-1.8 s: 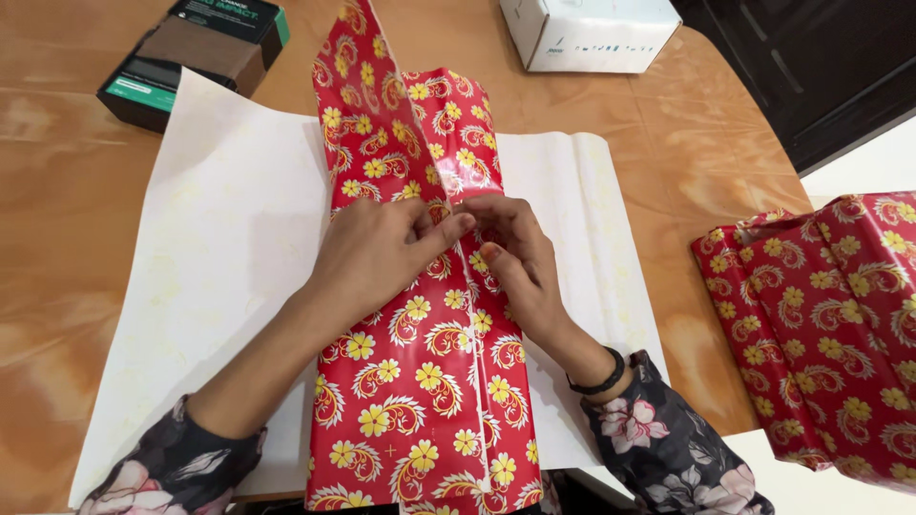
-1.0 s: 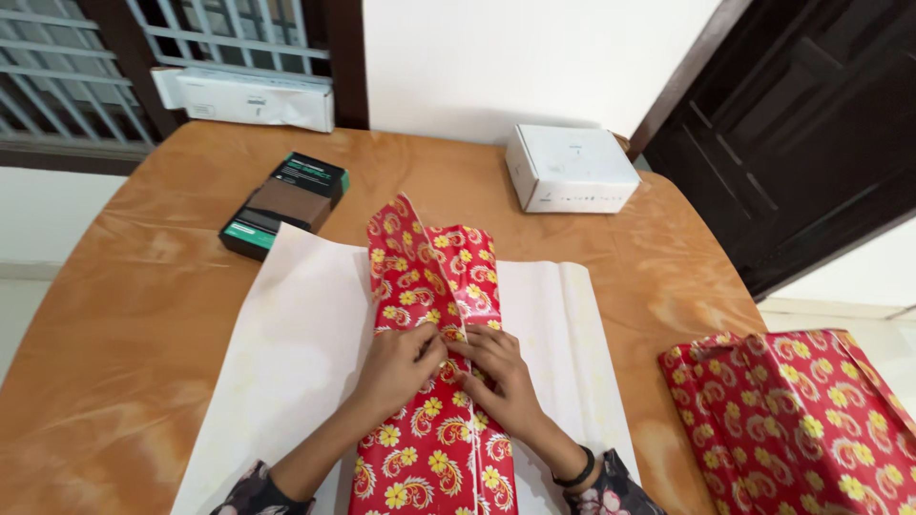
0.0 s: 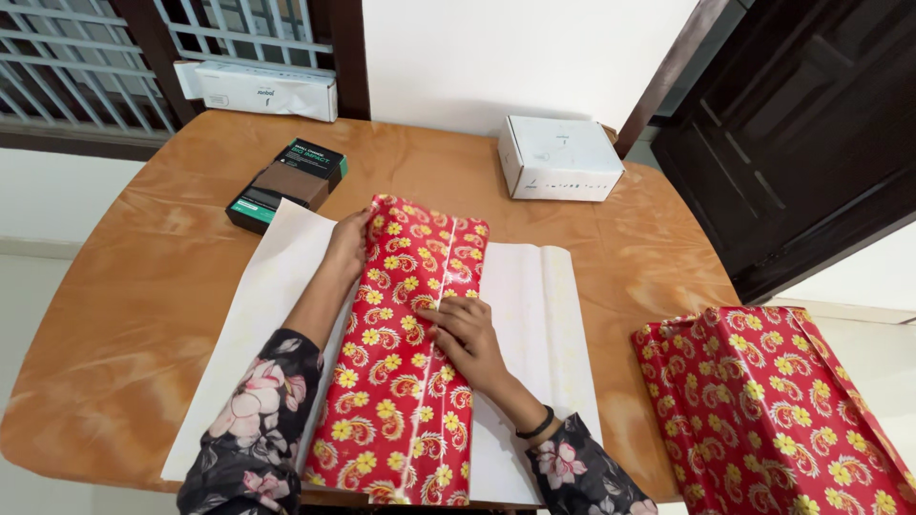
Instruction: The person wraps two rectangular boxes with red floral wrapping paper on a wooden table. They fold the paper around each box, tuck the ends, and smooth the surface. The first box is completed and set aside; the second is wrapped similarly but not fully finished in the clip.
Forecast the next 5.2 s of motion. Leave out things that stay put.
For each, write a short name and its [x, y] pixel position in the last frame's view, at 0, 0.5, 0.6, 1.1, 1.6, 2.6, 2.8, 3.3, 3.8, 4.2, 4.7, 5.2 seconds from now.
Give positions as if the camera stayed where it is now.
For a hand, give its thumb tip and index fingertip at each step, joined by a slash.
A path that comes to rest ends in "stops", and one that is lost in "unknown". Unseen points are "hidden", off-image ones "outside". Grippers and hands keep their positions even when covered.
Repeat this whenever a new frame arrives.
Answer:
left hand: [371, 207]/[378, 209] [348, 310]/[341, 280] [362, 327]/[345, 285] [405, 358]/[378, 306] [350, 500]/[338, 375] [376, 488]/[377, 445] [382, 483]/[381, 429] [360, 456]/[363, 442] [414, 487]/[409, 465] [415, 494]/[415, 471] [400, 498]/[383, 485] [362, 447]/[367, 444]
right hand: [431, 332]/[422, 310] [434, 321]/[439, 274] [430, 322]/[440, 275] [414, 332]/[431, 287] [462, 419]/[482, 352] [452, 477]/[446, 451] [428, 492]/[440, 482] [560, 467]/[537, 447] [494, 490]/[481, 444] [439, 481]/[424, 443] [425, 496]/[403, 457] [414, 510]/[392, 468]

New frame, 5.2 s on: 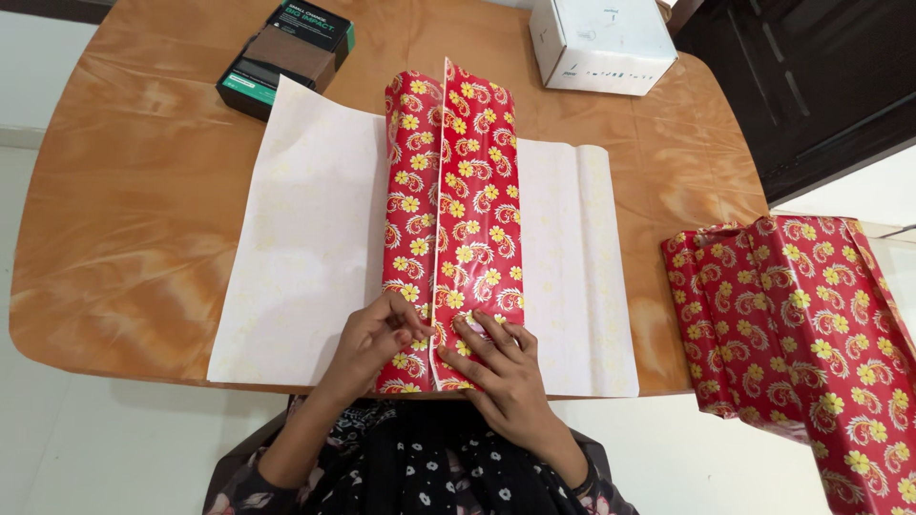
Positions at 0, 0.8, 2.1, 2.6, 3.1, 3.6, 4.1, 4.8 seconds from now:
red floral wrapping paper sheet: [452, 232] [451, 238] [418, 223] [373, 243] [367, 229] [392, 245] [378, 226] [467, 258]
flat white Jaquar cardboard box: hidden hidden [474, 263] [467, 262] [470, 259] [493, 262] [494, 266] [522, 246]
left hand: [411, 330]/[413, 327] [449, 199]/[418, 144] [400, 326]/[403, 292] [308, 328]/[321, 330] [291, 333]/[298, 326] [272, 335]/[278, 324] [372, 326]/[379, 294] [538, 382]/[536, 316]
right hand: [461, 386]/[442, 349] [461, 379]/[440, 347] [480, 352]/[519, 285] [469, 347]/[500, 304] [359, 308]/[378, 282] [398, 296]/[411, 281] [436, 288]/[445, 252] [530, 346]/[548, 288]

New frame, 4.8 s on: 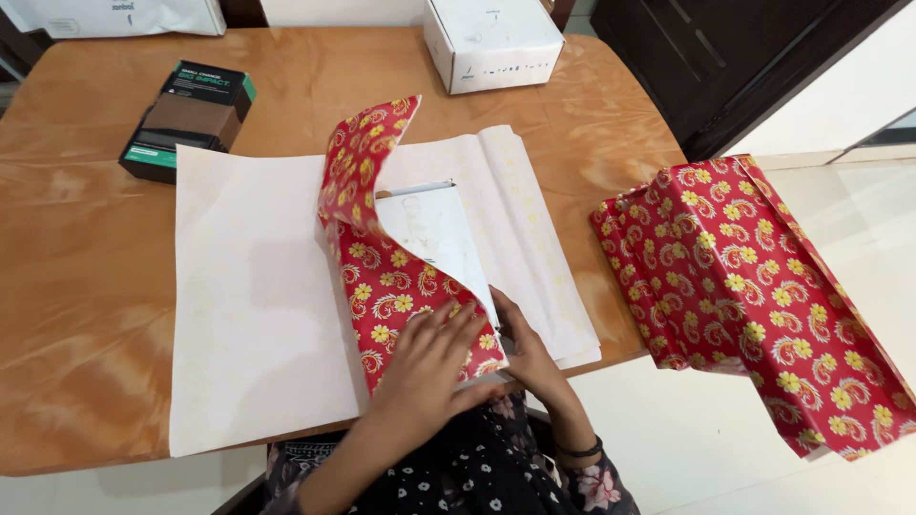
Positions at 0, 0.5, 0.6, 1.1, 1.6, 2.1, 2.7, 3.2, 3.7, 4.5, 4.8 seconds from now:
red floral wrapping paper sheet: [394, 279] [359, 265] [370, 265] [371, 272] [358, 277] [385, 273] [384, 271] [397, 274] [428, 275] [436, 273] [441, 273]
flat white Jaquar cardboard box: [437, 257] [427, 271] [432, 273] [434, 274] [426, 276] [456, 260] [456, 250] [467, 255] hidden hidden hidden
left hand: [487, 384]/[472, 320] [316, 265]/[328, 247] [345, 268]/[342, 244] [310, 269]/[321, 247] [273, 280]/[297, 261] [304, 272]/[310, 247] [321, 276]/[313, 249] [332, 273]/[314, 241] [389, 268]/[354, 224] [452, 292]/[436, 243] [455, 295]/[437, 243]
right hand: [482, 351]/[491, 290] [505, 268]/[484, 249] [497, 270]/[474, 256] [449, 296]/[454, 259] [456, 295]/[460, 260] [480, 282]/[483, 254] [454, 337]/[487, 301] [483, 354]/[478, 374] [517, 376]/[505, 381] [524, 371]/[516, 384] [563, 317]/[553, 316]

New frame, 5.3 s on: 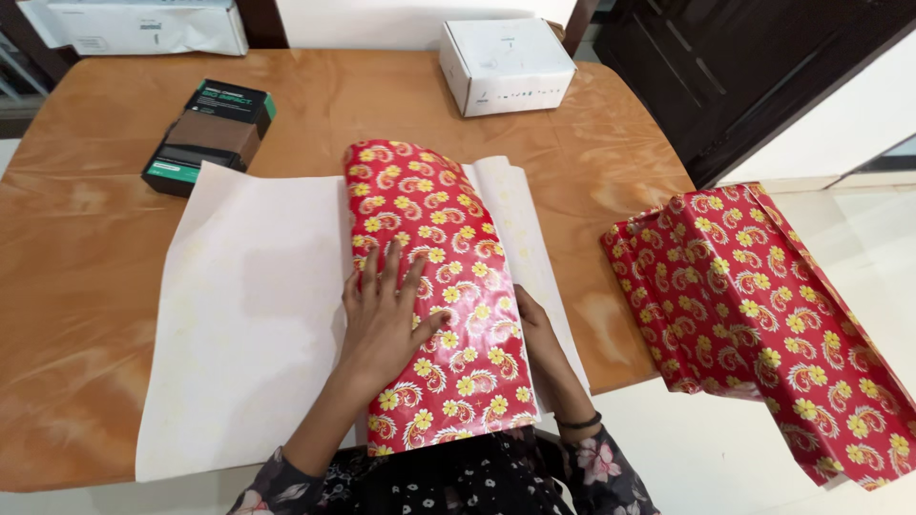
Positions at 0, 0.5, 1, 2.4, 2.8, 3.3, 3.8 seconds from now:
left hand: [448, 313]/[420, 256] [431, 314]/[400, 259] [493, 329]/[473, 268] [473, 315]/[457, 260] stops
right hand: [500, 308]/[488, 294] [490, 306]/[481, 294] [498, 311]/[490, 296] [501, 316]/[492, 299] [500, 320]/[495, 297] [484, 369]/[487, 306] [486, 336]/[486, 322]

